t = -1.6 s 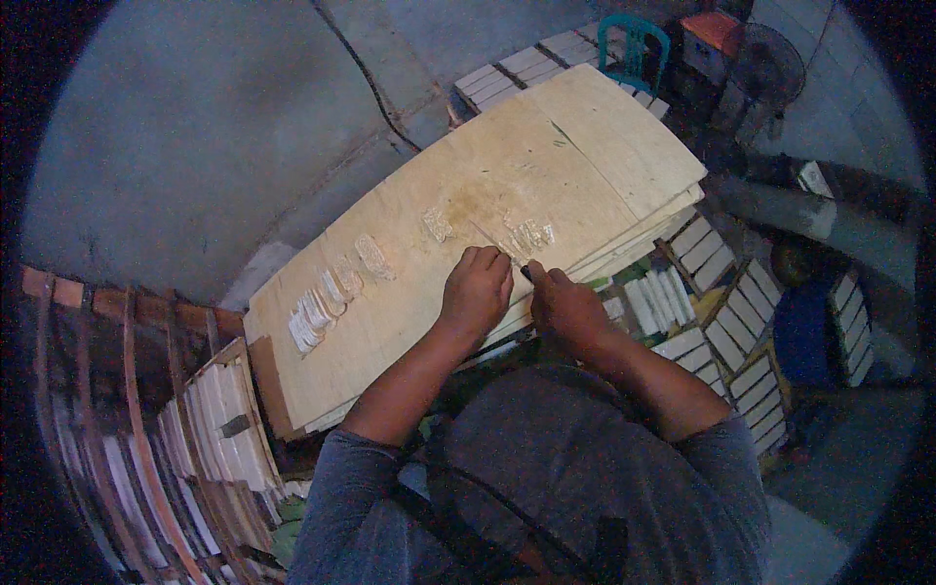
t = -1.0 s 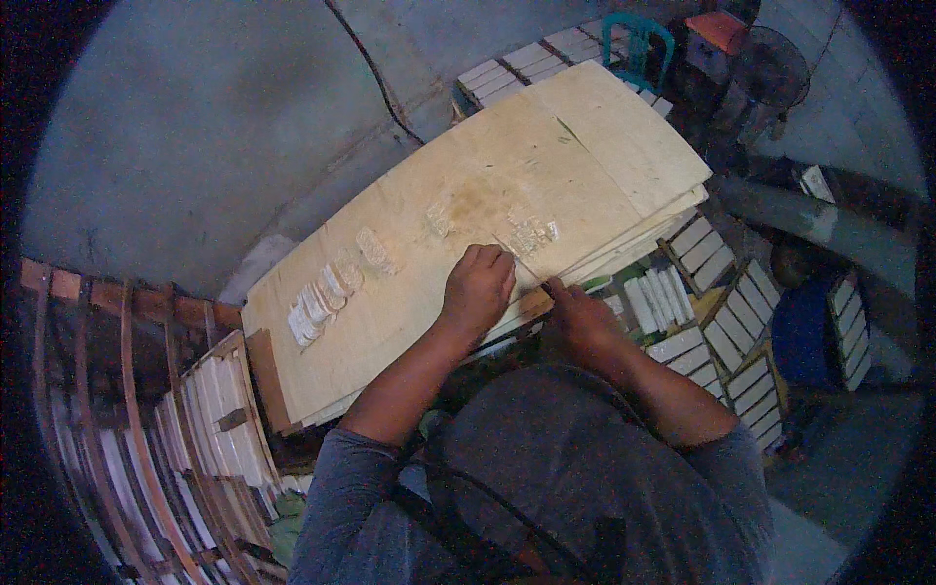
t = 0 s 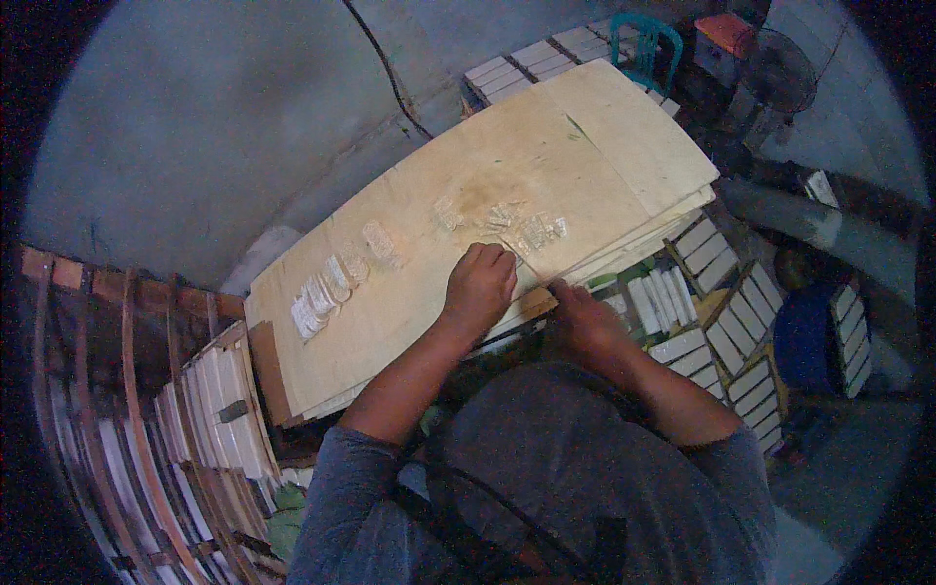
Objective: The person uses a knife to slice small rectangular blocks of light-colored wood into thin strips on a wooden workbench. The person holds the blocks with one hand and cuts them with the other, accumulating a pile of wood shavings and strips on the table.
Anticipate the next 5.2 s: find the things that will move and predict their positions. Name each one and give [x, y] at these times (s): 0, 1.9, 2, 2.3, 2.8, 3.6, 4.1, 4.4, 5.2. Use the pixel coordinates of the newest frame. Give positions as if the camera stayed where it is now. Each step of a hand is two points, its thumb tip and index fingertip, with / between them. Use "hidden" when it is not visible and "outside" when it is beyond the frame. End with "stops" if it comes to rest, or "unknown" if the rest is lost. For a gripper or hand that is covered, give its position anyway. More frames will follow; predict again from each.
knife with dark handle: [535, 273] [561, 247] [557, 255] [561, 242] [563, 251] [518, 249] [544, 269] [524, 259] [537, 273]
left hand: [512, 273]/[510, 262] [498, 277]/[485, 234] [493, 277]/[481, 235] [492, 275]/[480, 232] [509, 263]/[494, 219] [504, 266]/[508, 250] stops
right hand: [558, 318]/[554, 280] [589, 283]/[587, 262] [588, 292]/[586, 270] [586, 286]/[586, 265] [589, 285]/[588, 265] [547, 288]/[542, 259] [572, 311]/[563, 273] [553, 300]/[543, 265] [569, 313]/[558, 281]

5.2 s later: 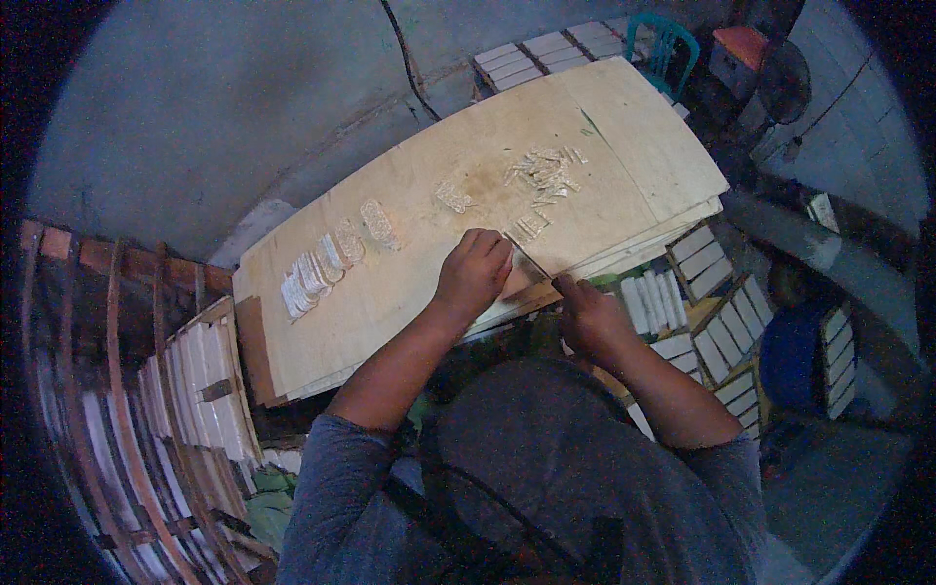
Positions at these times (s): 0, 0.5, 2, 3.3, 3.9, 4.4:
knife with dark handle: [538, 268] [530, 265] [505, 244] [528, 261] [517, 276] [501, 252]
left hand: [505, 263]/[507, 248] [504, 263]/[507, 249] [504, 259]/[502, 250] [488, 245]/[490, 253] [477, 249]/[476, 255] [485, 248]/[481, 255]
right hand: [568, 311]/[559, 277] [554, 303]/[548, 270] [536, 290]/[532, 259] [558, 297]/[549, 271] [547, 311]/[537, 285] [538, 292]/[529, 262]

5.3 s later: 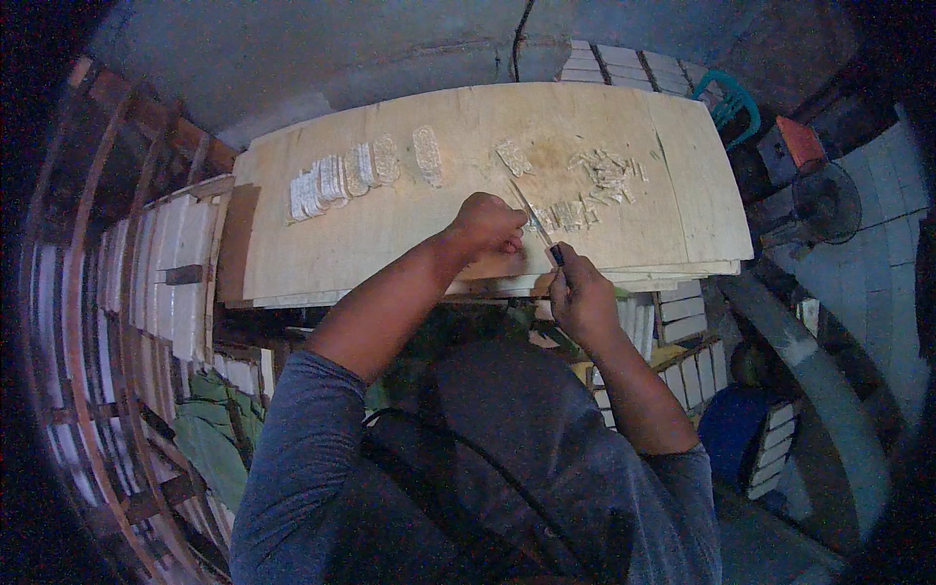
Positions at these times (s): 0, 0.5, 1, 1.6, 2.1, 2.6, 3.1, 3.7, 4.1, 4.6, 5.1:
knife with dark handle: [540, 227] [543, 229] [539, 229] [548, 235] [554, 259] [580, 258] [588, 246] [561, 261] [557, 257] [549, 258] [546, 256]
small pale rectangular block: [513, 158] [513, 158] [513, 158] [513, 158] [513, 158] [523, 161] [529, 218] [538, 235] [540, 232] [534, 233] hidden
left hand: [524, 222]/[515, 231] [524, 221]/[516, 228] [526, 220]/[518, 229] [526, 217]/[519, 227] [525, 223]/[518, 231] [499, 158]/[518, 141] [520, 220]/[514, 218] [526, 251]/[532, 233] [521, 249]/[530, 236] [523, 249]/[526, 236] [518, 253]/[520, 241]
right hand: [560, 278]/[561, 246] [558, 276]/[565, 247] [556, 280]/[560, 251] [559, 286]/[568, 256] [570, 304]/[572, 272] [600, 306]/[601, 276] [600, 294]/[606, 268] [572, 307]/[580, 273] [567, 318]/[576, 275] [563, 309]/[565, 272] [561, 315]/[566, 278]

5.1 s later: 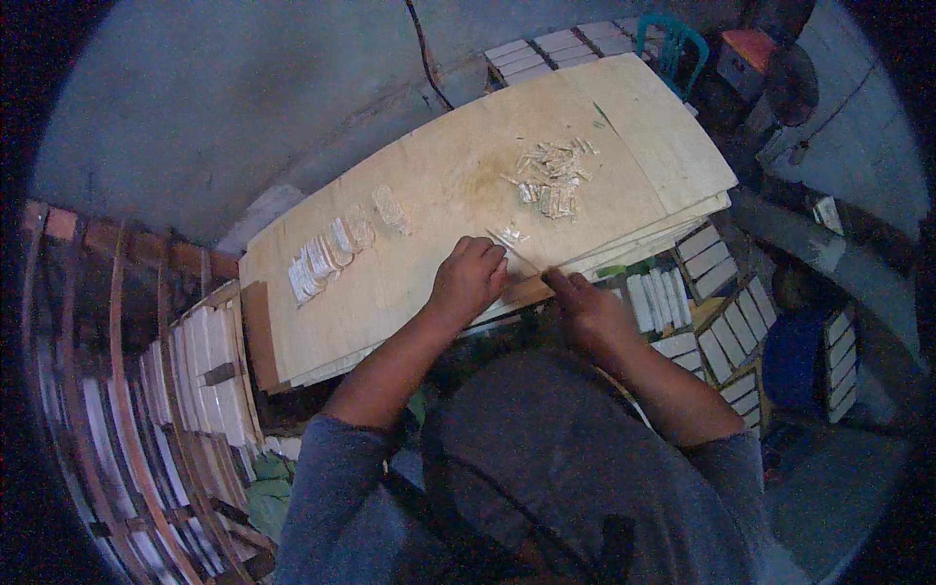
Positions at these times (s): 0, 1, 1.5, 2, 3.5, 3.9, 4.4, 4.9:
knife with dark handle: [526, 262] [513, 262] [529, 276] [511, 270] [519, 283] [530, 257] [574, 207] [534, 244]
pale oblong block: [390, 211] [390, 211] [390, 211] [390, 211] [390, 211] [391, 200] [451, 199] [499, 231]
left hand: [501, 269]/[500, 257] [500, 270]/[498, 260] [498, 275]/[494, 266] [495, 276]/[494, 268] [492, 280]/[490, 272] [418, 207]/[371, 197] [458, 223]/[439, 174] [506, 250]/[493, 214]
right hand: [559, 313]/[554, 276] [549, 315]/[542, 274] [558, 319]/[547, 282] [548, 318]/[536, 279] [554, 326]/[544, 292] [567, 294]/[560, 268] [600, 247]/[609, 232] [562, 284]/[559, 259]

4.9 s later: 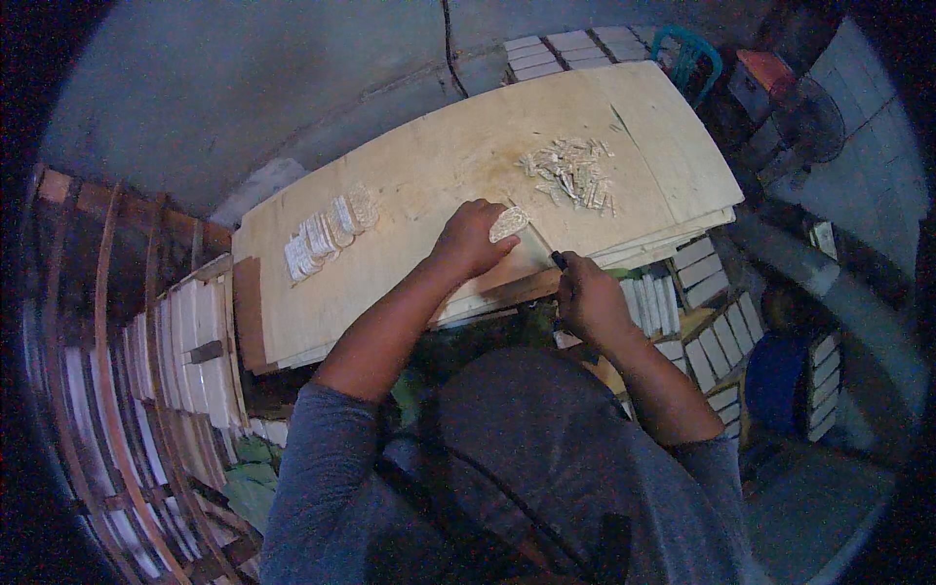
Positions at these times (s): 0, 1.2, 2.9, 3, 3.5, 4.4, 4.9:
left hand: [513, 243]/[502, 206] [510, 249]/[516, 228] [504, 249]/[490, 210] [503, 250]/[488, 211] [503, 251]/[493, 214] [506, 250]/[507, 232] [505, 249]/[505, 236]
right hand: [567, 282]/[566, 256] [571, 297]/[566, 265] [565, 288]/[559, 257] [566, 288]/[558, 257] [571, 278]/[567, 247] [553, 285]/[548, 251] [560, 296]/[556, 262]

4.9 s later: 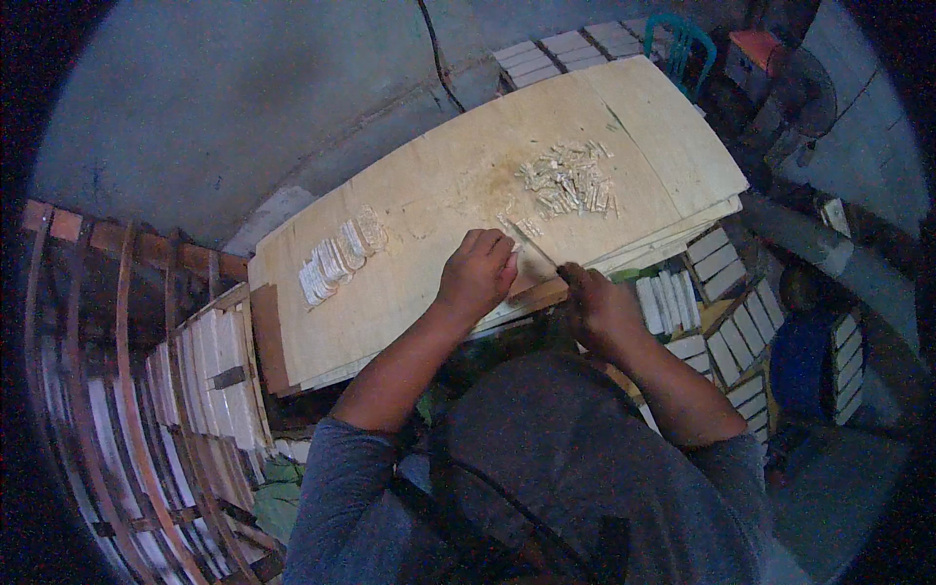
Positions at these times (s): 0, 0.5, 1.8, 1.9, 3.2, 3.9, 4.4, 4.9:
knife with dark handle: [546, 257] [543, 270] [510, 255] [510, 255] [529, 281] stops
pale oblong block: [516, 247] [512, 257] hidden hidden hidden hidden hidden [487, 262]
left hand: [511, 260]/[510, 247] [509, 263]/[509, 251] [499, 271]/[501, 259] [500, 272]/[502, 259] [502, 274]/[499, 264] [497, 277]/[495, 267] [495, 280]/[495, 268] [489, 262]/[488, 271]
right hand: [569, 302]/[563, 268] [569, 312]/[563, 278] [550, 303]/[539, 269] [546, 304]/[537, 269] [548, 325]/[546, 288] [562, 328]/[555, 293] [551, 328]/[546, 293] [568, 330]/[561, 299]

